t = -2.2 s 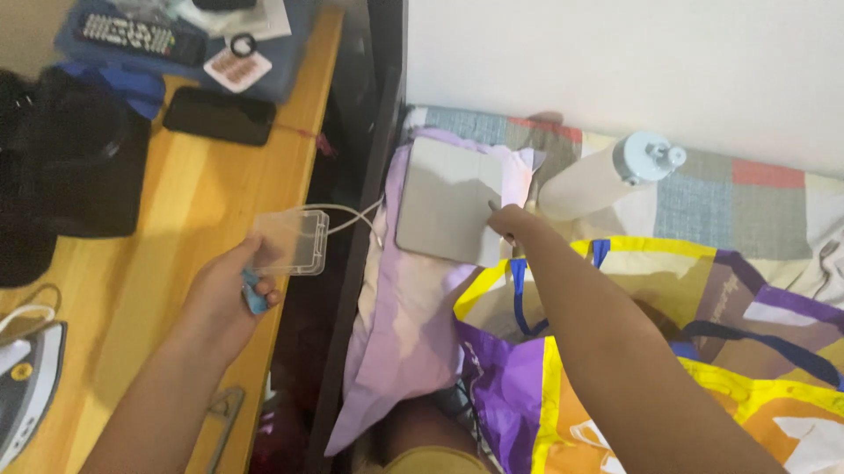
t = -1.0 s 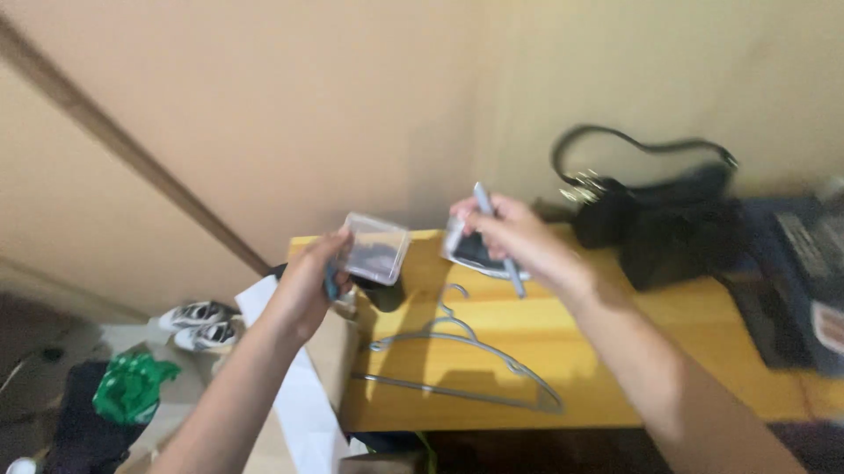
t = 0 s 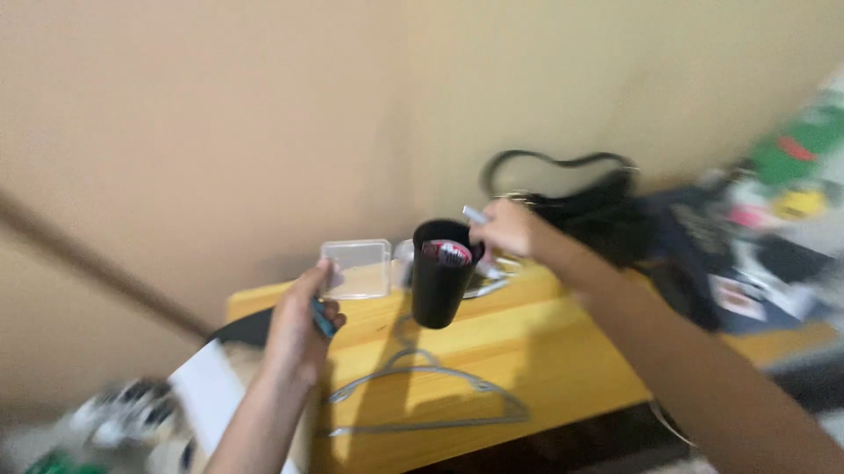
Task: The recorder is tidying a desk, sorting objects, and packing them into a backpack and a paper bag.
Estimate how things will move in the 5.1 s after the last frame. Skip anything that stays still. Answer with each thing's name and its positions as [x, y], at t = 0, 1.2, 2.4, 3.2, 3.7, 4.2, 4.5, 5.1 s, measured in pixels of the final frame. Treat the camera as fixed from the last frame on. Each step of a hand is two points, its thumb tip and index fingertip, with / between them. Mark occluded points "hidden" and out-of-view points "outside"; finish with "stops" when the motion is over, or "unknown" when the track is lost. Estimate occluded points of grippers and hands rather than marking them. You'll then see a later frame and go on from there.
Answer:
gray pen: [483, 230] [618, 193] [598, 167] [593, 179] [601, 170] [600, 172] hidden hidden
clear square plastic case: [356, 269] [471, 218] [471, 248] [470, 263] [477, 210] [475, 206] [473, 209] [518, 145]
small blue object: [322, 317] [436, 263] [435, 275] [442, 261] [447, 251] [446, 247] [444, 251] [489, 178]
black Coca-Cola cup: [443, 273] [588, 193] [581, 155] [585, 153] [588, 147] [607, 96] stops
black remote control: [699, 234] [699, 234] [699, 234] [699, 234] [699, 234] [699, 234] [594, 164] [606, 142]
left hand: [318, 263]/[331, 268] [444, 209]/[453, 217] [447, 244]/[448, 240] [438, 254]/[444, 260] [451, 204]/[458, 212] [448, 199]/[454, 206] [446, 202]/[454, 210] [498, 139]/[503, 147]
right hand: [473, 237]/[475, 241] [614, 195]/[619, 198] [590, 172]/[594, 179] [590, 158]/[616, 147] [593, 140]/[596, 144] [591, 175]/[597, 181] [564, 208]/[577, 191] [581, 179]/[598, 171]

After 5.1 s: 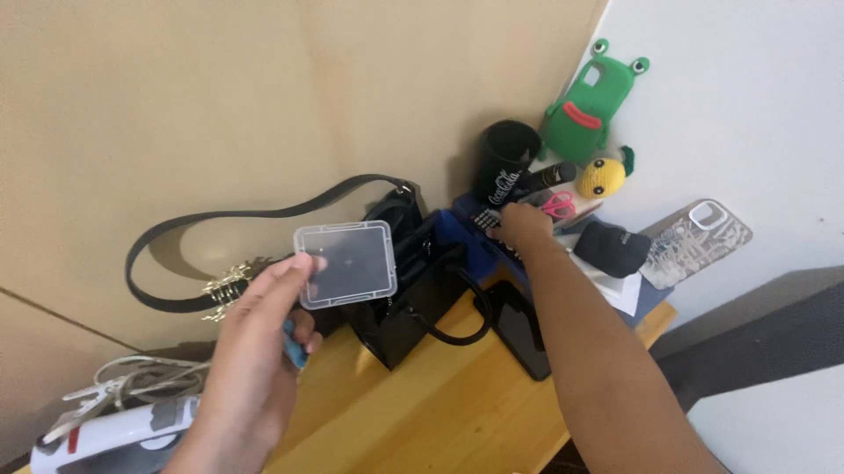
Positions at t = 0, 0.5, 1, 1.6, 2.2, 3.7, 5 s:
gray pen: hidden hidden hidden [280, 263] outside outside outside
clear square plastic case: [346, 263] [327, 269] [320, 268] [103, 460] outside outside outside
small blue object: [293, 345] [278, 345] [273, 348] outside outside outside hidden
black remote control: [501, 232] [485, 229] [517, 259] stops
left hand: [299, 264]/[320, 270] [281, 268]/[301, 272] [276, 270]/[296, 275] outside/[64, 468] outside outside outside
right hand: [489, 237]/[509, 222] [482, 242]/[499, 234] [503, 202]/[516, 204] [194, 273]/[215, 274] outside outside outside

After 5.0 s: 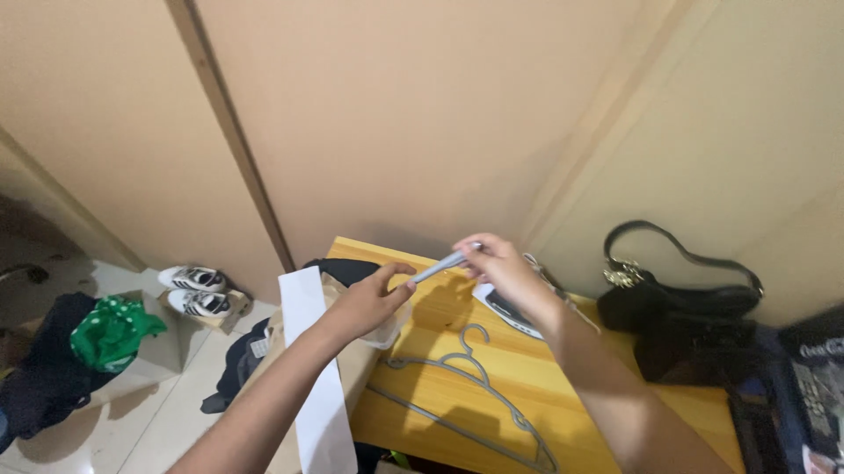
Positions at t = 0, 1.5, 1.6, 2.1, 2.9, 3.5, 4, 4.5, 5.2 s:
gray pen: [442, 265] [433, 259] [431, 260] [384, 264] [491, 286] [470, 275] [361, 234] outside hidden
clear square plastic case: [389, 325] [399, 311] [396, 313] [335, 328] [423, 347] [405, 340] [290, 341] outside hidden
gray plastic clothes hanger: [459, 382] [471, 318] [473, 320] [497, 331] [675, 360] [616, 338] [542, 286] [198, 151] hidden
left hand: [416, 285]/[407, 277] [420, 277]/[413, 286] [416, 279]/[410, 287] [363, 288]/[361, 303] [462, 311]/[460, 325] [441, 304]/[441, 320] [333, 280]/[347, 296] outside/[46, 252] unknown
right hand: [465, 248]/[455, 250] [505, 336]/[508, 329] [506, 340]/[508, 331] [536, 336]/[533, 336] [737, 438]/[726, 419] [668, 416]/[659, 400] [608, 355]/[596, 349] [320, 193]/[318, 194] outside

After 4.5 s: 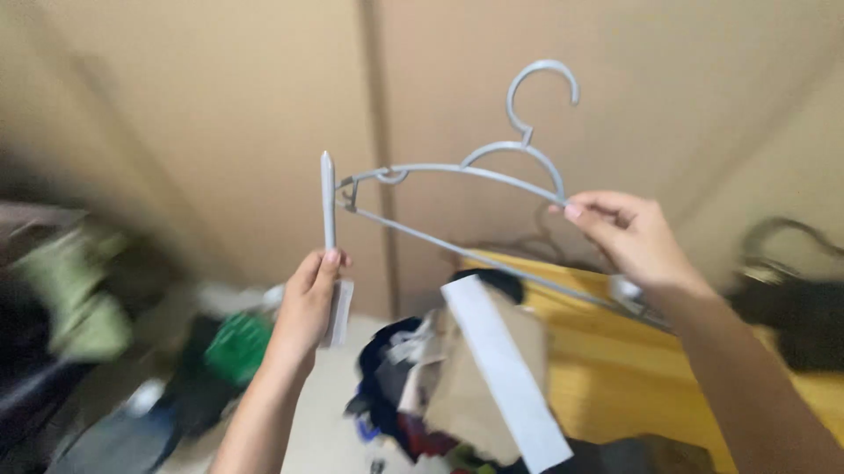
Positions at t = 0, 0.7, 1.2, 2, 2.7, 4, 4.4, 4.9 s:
gray pen: [328, 207] outside hidden hidden hidden hidden hidden hidden
clear square plastic case: [338, 313] outside outside hidden hidden hidden hidden hidden
gray plastic clothes hanger: [501, 191] outside outside hidden hidden hidden hidden hidden
left hand: [335, 252]/[353, 267] outside unknown
right hand: [571, 211]/[555, 212] outside outside unknown

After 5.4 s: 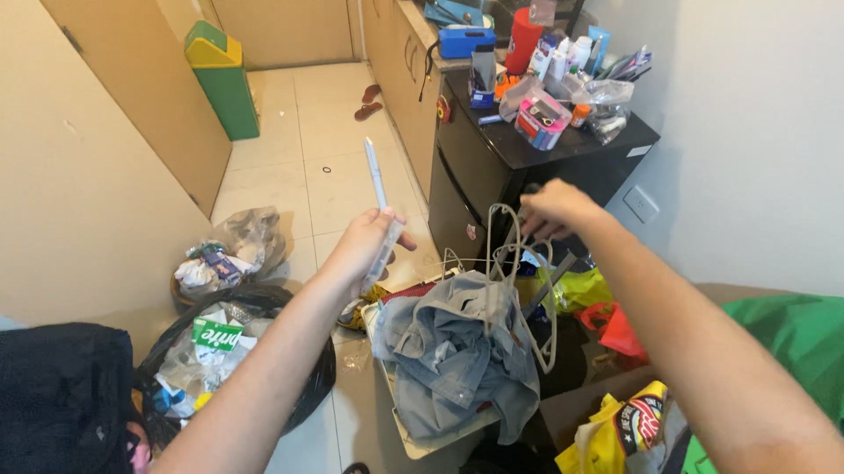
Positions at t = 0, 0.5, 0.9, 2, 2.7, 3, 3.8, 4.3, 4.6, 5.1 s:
gray pen: [376, 176] [282, 191] [218, 200] [113, 216] [258, 218] [307, 191] [353, 116] [404, 75] [414, 54] [482, 77]
clear square plastic case: [382, 254] [298, 280] [240, 291] hidden hidden hidden hidden hidden hidden hidden
left hand: [389, 213]/[403, 223] [297, 230]/[314, 240] [234, 239]/[246, 250] [125, 244]/[143, 254] [230, 236]/[246, 241] [275, 204]/[291, 205] [318, 108]/[328, 113] [373, 62]/[385, 67] [387, 44]/[398, 53] [467, 64]/[469, 73]
right hand: [524, 201]/[527, 223] [393, 164]/[384, 179] [224, 246]/[252, 264] [200, 238]/[216, 223] [262, 186]/[269, 181] [325, 173]/[328, 186] [387, 108]/[383, 120] [428, 73]/[425, 80] [438, 50]/[436, 58] [494, 78]/[497, 86]

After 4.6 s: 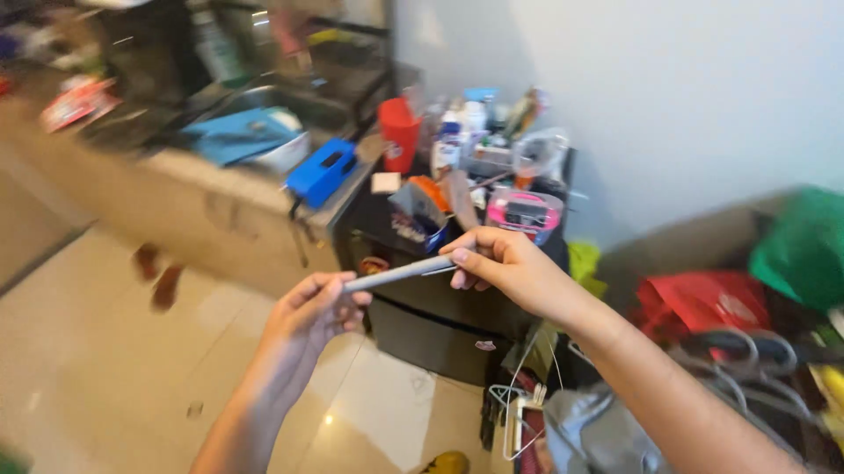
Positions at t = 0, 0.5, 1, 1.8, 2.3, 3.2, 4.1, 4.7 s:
gray pen: [402, 274] [534, 245] outside outside outside hidden hidden hidden
left hand: [333, 284]/[353, 278] [471, 228]/[477, 236] [764, 291]/[755, 297] outside outside outside outside outside
right hand: [458, 255]/[444, 258] [594, 255]/[579, 252] outside unknown

